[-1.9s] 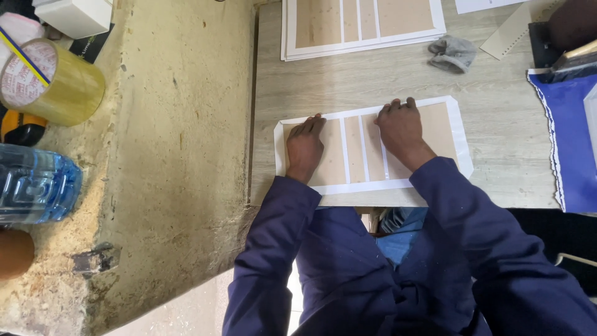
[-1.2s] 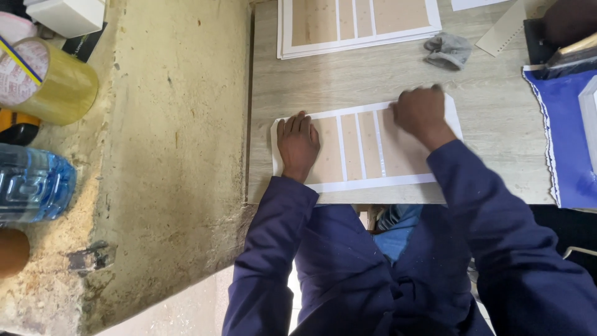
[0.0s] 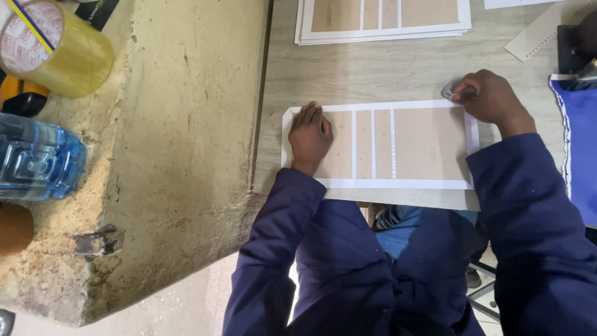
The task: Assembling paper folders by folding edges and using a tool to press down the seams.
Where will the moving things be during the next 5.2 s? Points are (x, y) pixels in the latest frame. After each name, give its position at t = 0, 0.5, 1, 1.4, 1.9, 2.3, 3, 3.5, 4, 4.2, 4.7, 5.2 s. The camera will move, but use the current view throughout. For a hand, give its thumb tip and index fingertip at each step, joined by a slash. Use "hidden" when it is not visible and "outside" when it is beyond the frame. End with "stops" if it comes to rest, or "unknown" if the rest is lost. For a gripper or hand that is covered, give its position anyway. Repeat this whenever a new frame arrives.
cardboard folder cover wrapped in white paper: (382, 145) (383, 144) (384, 145) (389, 147) (384, 144) (385, 153) (367, 200) (364, 178) (367, 179) (368, 179) stops
small grey cloth: (455, 91) (339, 115) (332, 109) (300, 99) (416, 95) (481, 37) (463, 37) stops
left hand: (323, 118)/(321, 108) (324, 118)/(321, 109) (324, 121)/(322, 109) (345, 128)/(338, 123) (332, 128)/(333, 131) (368, 178)/(352, 202) (283, 180)/(266, 169) (307, 97)/(314, 92) (317, 99)/(318, 95) (317, 101)/(318, 97) stops
right hand: (458, 102)/(453, 97) (340, 120)/(340, 119) (331, 108)/(329, 106) (303, 110)/(302, 108) (416, 108)/(415, 102) (485, 69)/(493, 39) (382, 175)/(397, 162) (423, 104)/(413, 98) (399, 94)/(400, 90) (398, 93)/(399, 90) (404, 93)/(406, 98) (406, 93)/(410, 101)

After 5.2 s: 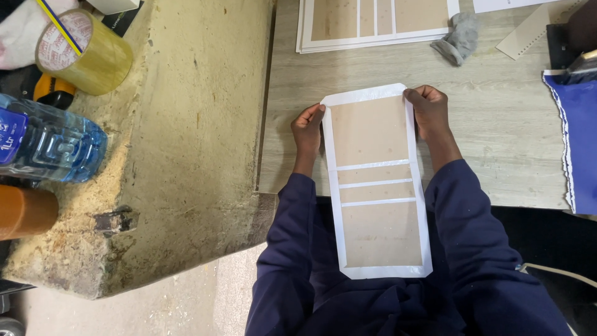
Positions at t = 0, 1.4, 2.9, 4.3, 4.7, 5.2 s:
cardboard folder cover wrapped in white paper: (376, 179) (380, 187) (380, 189) (381, 192) (368, 182) (361, 173)
left hand: (321, 107)/(320, 103) (331, 115)/(332, 112) (342, 132)/(342, 118) (323, 128)/(328, 122) (312, 127)/(318, 123) (300, 125)/(311, 122)
right hand: (405, 91)/(410, 99) (391, 114)/(397, 105) (379, 120)/(390, 114) (343, 235)/(334, 233) (332, 248)/(334, 237) (415, 99)/(418, 100)

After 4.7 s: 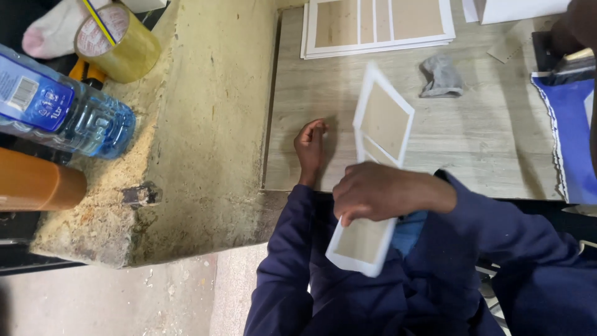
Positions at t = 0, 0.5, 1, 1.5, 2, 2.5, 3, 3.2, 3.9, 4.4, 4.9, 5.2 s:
cardboard folder cover wrapped in white paper: (375, 168) (367, 165) (360, 174) stops
left hand: (318, 125)/(324, 121) (306, 126)/(316, 123) (317, 110)/(320, 109) (313, 108)/(314, 106) (317, 108)/(319, 107) (316, 107)/(319, 105) (322, 110)/(320, 110) (322, 113)/(323, 108) (325, 128)/(327, 123) (331, 129)/(332, 118) stops
right hand: (342, 230)/(344, 220) (416, 94)/(419, 95) (395, 98)/(394, 93) (393, 98)/(392, 100) (392, 98)/(395, 107) (395, 95)/(398, 104) (395, 97)/(398, 103) (391, 105)/(393, 103) (341, 135)/(345, 122) (352, 129)/(367, 107) (373, 124)/(382, 120) (425, 86)/(423, 82)

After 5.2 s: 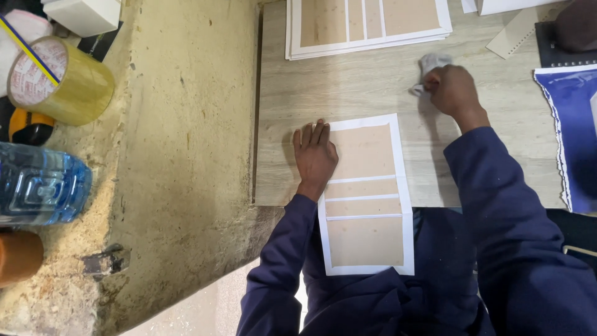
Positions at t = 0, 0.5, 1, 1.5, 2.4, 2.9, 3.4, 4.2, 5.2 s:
cardboard folder cover wrapped in white paper: (362, 190) (361, 192) (361, 189) (362, 191) (371, 182) (426, 184) (421, 188) (391, 151) (393, 153)
small grey cloth: (432, 71) (363, 115) (365, 99) (339, 114) (448, 130) (464, 136) (454, 144) (437, 158) (427, 166)
left hand: (327, 140)/(328, 126) (325, 141)/(326, 130) (326, 143)/(328, 134) (331, 146)/(334, 141) (355, 179)/(357, 160) (410, 181)/(449, 162) (447, 221)/(457, 204) (356, 151)/(333, 130) (356, 149)/(339, 125)
right hand: (424, 89)/(422, 84) (368, 123)/(365, 120) (359, 115)/(360, 115) (340, 125)/(340, 127) (421, 150)/(440, 143) (460, 161)/(464, 163) (486, 162)/(486, 175) (423, 188)/(419, 173) (420, 199)/(410, 182)

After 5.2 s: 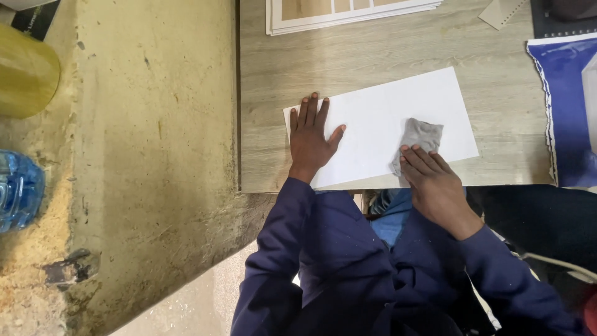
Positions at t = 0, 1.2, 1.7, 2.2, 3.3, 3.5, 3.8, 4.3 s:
small grey cloth: (418, 142) (424, 134) (445, 129) (472, 90) (450, 68) (411, 85) (401, 113) (409, 83)
right hand: (410, 177)/(400, 160) (428, 172)/(412, 148) (441, 169)/(431, 143) (444, 123)/(436, 106) (440, 81)/(436, 80) (400, 92)/(404, 93) (392, 118)/(396, 117) (397, 92)/(403, 94)

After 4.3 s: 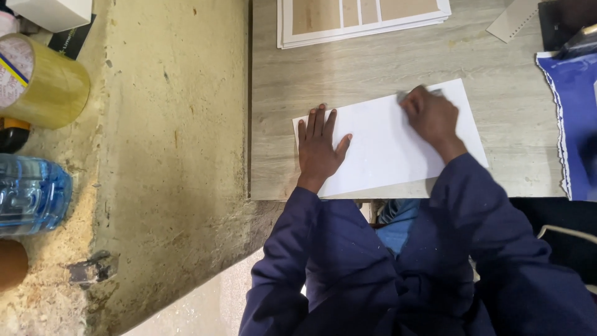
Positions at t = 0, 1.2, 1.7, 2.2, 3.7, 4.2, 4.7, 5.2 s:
small grey cloth: (415, 96) (470, 117) (376, 143) (372, 141) (384, 103) (377, 115) (377, 98) (380, 94)
left hand: (350, 135)/(334, 112) (350, 136)/(334, 110) (348, 134)/(335, 112) (335, 131)/(335, 114) (316, 137)/(309, 119) stops
right hand: (402, 105)/(409, 106) (470, 119)/(481, 123) (365, 156)/(369, 155) (360, 150)/(364, 151) (366, 115)/(369, 114) (361, 124)/(361, 124) (363, 108)/(364, 110) (366, 101)/(367, 106)

